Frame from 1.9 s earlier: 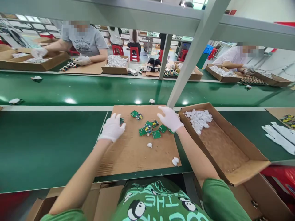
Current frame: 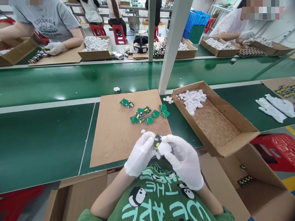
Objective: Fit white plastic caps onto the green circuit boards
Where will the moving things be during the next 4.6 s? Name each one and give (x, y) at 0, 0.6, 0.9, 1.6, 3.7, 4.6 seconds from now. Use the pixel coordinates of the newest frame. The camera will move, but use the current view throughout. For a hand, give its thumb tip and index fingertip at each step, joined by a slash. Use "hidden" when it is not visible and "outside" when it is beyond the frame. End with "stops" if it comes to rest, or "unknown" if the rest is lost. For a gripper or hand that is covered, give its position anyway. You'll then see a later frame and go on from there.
green circuit board: (157, 142) (161, 147) (160, 146) (155, 156) (152, 161) (148, 160)
white plastic cap: (164, 148) (167, 148) (165, 148) (159, 156) (157, 160) (154, 161)
left hand: (155, 136)/(156, 139) (163, 152)/(157, 147) (159, 150)/(157, 143) (169, 159)/(167, 161) (163, 172)/(166, 172) (163, 172)/(167, 176)
right hand: (166, 150)/(166, 137) (166, 149)/(166, 140) (161, 154)/(164, 151) (161, 170)/(161, 156) (155, 175)/(159, 150) (152, 175)/(153, 152)

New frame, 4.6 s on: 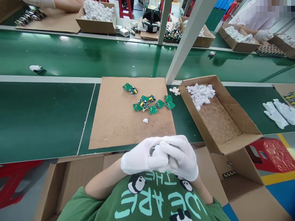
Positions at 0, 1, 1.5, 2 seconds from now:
green circuit board: (155, 151) (163, 159) (163, 154) (159, 150)
white plastic cap: (159, 152) (164, 158) (165, 153) (162, 150)
left hand: (168, 164)/(172, 168) (169, 146)/(166, 166) (176, 153)/(175, 166) (171, 158)/(172, 162)
right hand: (156, 165)/(161, 143) (164, 163)/(165, 155) (161, 163)/(166, 140) (162, 157)/(161, 139)

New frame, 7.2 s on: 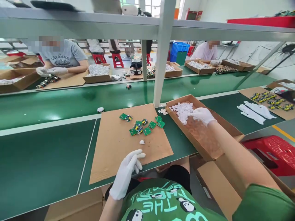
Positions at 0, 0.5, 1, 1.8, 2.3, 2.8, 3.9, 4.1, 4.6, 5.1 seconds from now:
small bunch of white plastic caps: (192, 115) (154, 140) (152, 141) (150, 144) (148, 148) (150, 151) (147, 154) stops
left hand: (137, 153)/(142, 152) (152, 140)/(155, 137) (150, 139)/(152, 139) (158, 142)/(150, 140) (156, 146)/(153, 144) (153, 144)/(153, 146) (149, 155)/(150, 143) (151, 154)/(151, 146) (152, 154)/(153, 150) (148, 151)/(148, 148)
right hand: (190, 107)/(191, 110) (153, 143)/(151, 135) (157, 136)/(156, 139) (157, 142)/(157, 137) (159, 141)/(157, 135) (153, 141)/(153, 140) (150, 151)/(149, 151) (152, 148)/(149, 150) (151, 151)/(150, 152) (156, 147)/(153, 144)

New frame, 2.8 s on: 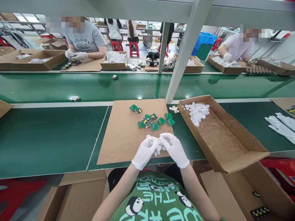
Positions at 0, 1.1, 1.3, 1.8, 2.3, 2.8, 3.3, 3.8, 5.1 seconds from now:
small bunch of white plastic caps: (156, 148) (152, 150) (153, 150) (153, 153) (152, 152) (153, 152) (152, 158) (152, 149) (151, 148)
left hand: (160, 141)/(160, 143) (154, 151)/(157, 139) (157, 151)/(158, 143) (158, 152)/(159, 147) (155, 148)/(155, 145) (157, 149)/(155, 140) (159, 159)/(158, 158) (152, 147)/(152, 147) (151, 148)/(152, 145)
right hand: (161, 138)/(160, 136) (156, 147)/(155, 147) (159, 145)/(156, 146) (157, 148)/(156, 149) (164, 145)/(161, 142) (159, 150)/(154, 144) (158, 154)/(159, 155) (178, 137)/(176, 132) (176, 129)/(175, 127)

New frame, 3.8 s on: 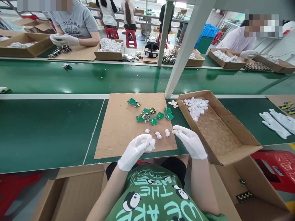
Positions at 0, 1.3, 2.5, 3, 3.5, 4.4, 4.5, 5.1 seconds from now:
green circuit board: (144, 115) (144, 115) (144, 115) (140, 118) (135, 127) (154, 142) (155, 142) (153, 146)
white plastic cap: (147, 131) (147, 131) (147, 131) (149, 128) (159, 134) (158, 143) (160, 142) (157, 147)
small bunch of white plastic caps: (152, 144) (150, 143) (141, 144) stops
left hand: (151, 141)/(151, 141) (150, 142)/(150, 139) (144, 143)/(144, 139) (139, 123)/(139, 113) (137, 128)/(137, 124) (156, 150)/(154, 133) (157, 151)/(155, 134) (152, 146)/(155, 140)
right hand: (177, 132)/(175, 127) (175, 124)/(174, 122) (149, 133)/(146, 133) (151, 136)/(146, 129) (159, 143)/(160, 138) (160, 145)/(158, 143) (160, 145)/(158, 136) (161, 149)/(154, 149)

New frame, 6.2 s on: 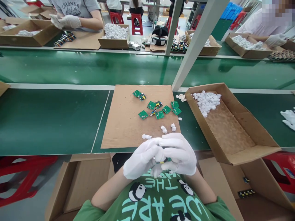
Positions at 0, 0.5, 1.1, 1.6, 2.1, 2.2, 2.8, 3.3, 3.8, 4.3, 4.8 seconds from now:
green circuit board: (161, 160) (156, 155) (159, 160) (154, 158) (155, 161) (153, 158) (152, 158) (156, 161) (158, 161) (155, 160) (159, 161)
left hand: (161, 145)/(162, 155) (168, 161)/(170, 160) (159, 154)/(169, 163) (168, 166)/(166, 165) (169, 164)/(163, 172) (168, 165)/(168, 168) (169, 165)/(162, 163) (167, 151)/(169, 168) (168, 172)/(173, 170) (170, 174)/(171, 174) (168, 158)/(173, 170)
right hand: (160, 166)/(159, 153) (159, 161)/(154, 152) (163, 169)/(160, 144) (163, 171)/(159, 155) unknown

